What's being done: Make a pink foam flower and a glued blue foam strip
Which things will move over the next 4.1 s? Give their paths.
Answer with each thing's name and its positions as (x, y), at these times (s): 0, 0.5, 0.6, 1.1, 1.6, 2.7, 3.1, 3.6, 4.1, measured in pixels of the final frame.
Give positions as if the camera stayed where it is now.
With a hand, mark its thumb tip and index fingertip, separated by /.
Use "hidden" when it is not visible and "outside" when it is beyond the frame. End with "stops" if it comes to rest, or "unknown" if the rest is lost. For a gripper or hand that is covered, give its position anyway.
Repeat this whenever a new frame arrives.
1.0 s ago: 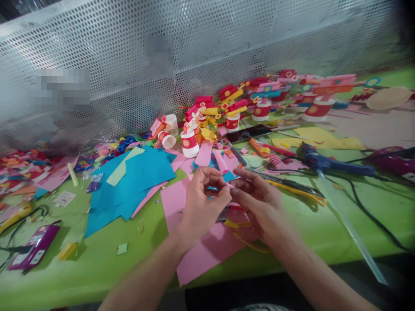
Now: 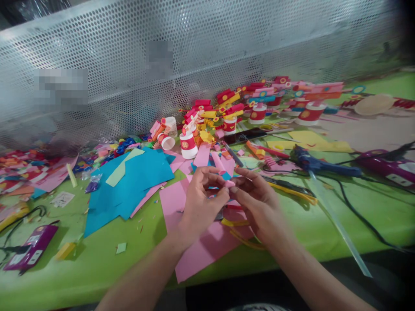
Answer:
small pink foam roll: (230, 184) (228, 184) (228, 184) (229, 183) (205, 170) (217, 169) (224, 148) (219, 149) hidden
left hand: (228, 188)/(219, 171) (226, 187)/(220, 173) (227, 188)/(222, 174) (225, 191)/(226, 175) (208, 171)/(197, 162) (217, 170)/(210, 163) (222, 149)/(222, 143) (214, 152)/(214, 144) (212, 151)/(212, 140)
right hand: (231, 186)/(236, 171) (228, 184)/(235, 169) (230, 184)/(235, 170) (229, 186)/(237, 170) (246, 206)/(253, 206) (257, 215)/(257, 219) (259, 215)/(256, 219) (259, 216)/(257, 221) (256, 214)/(254, 219)

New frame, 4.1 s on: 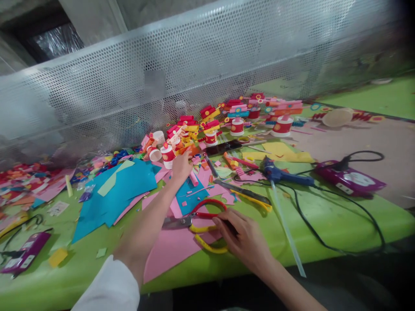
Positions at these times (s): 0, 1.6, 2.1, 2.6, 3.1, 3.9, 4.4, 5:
pleated pink foam piece: (240, 172) hidden (222, 185) (210, 196) stops
left hand: (192, 162)/(193, 152) (185, 172)/(194, 188) (215, 201)/(210, 178) (210, 200)/(211, 198) (207, 198)/(208, 186) (210, 195)/(210, 187) (213, 200)/(212, 191) (209, 191)/(209, 187)

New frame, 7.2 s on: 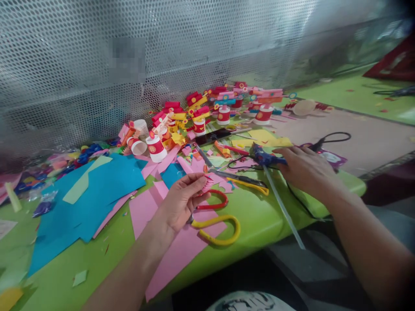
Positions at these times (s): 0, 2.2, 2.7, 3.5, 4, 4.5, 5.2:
pleated pink foam piece: (207, 181) (203, 173) stops
blue hot glue gun: (267, 159) hidden (263, 188) (268, 187) stops
left hand: (207, 179)/(203, 176) (202, 174)/(201, 169) stops

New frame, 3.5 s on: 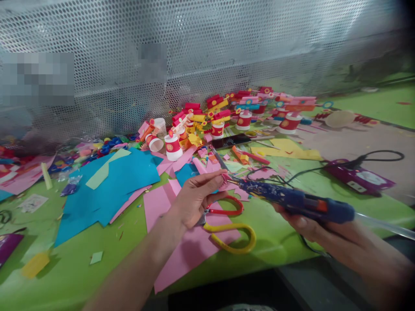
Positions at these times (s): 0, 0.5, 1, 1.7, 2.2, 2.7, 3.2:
right hand: (292, 219)/(275, 213) (295, 220)/(287, 223) (292, 220)/(281, 218) (288, 219)/(279, 218) (283, 218)/(278, 213) (285, 218)/(290, 220) (283, 222)/(282, 211)

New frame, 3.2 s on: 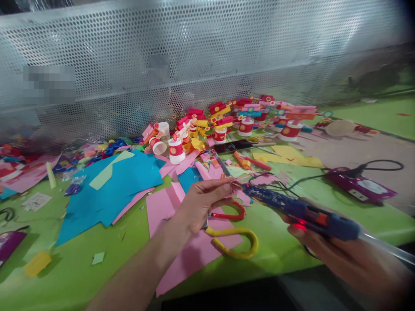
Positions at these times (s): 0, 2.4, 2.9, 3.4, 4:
pleated pink foam piece: (235, 185) (233, 182) (237, 187) (237, 194) (235, 192)
blue hot glue gun: (302, 212) hidden (337, 195) (307, 199) (307, 198)
left hand: (233, 185)/(233, 179) (229, 182)/(227, 176) (233, 186)/(232, 183) (241, 191)/(231, 189) (236, 188)/(228, 183)

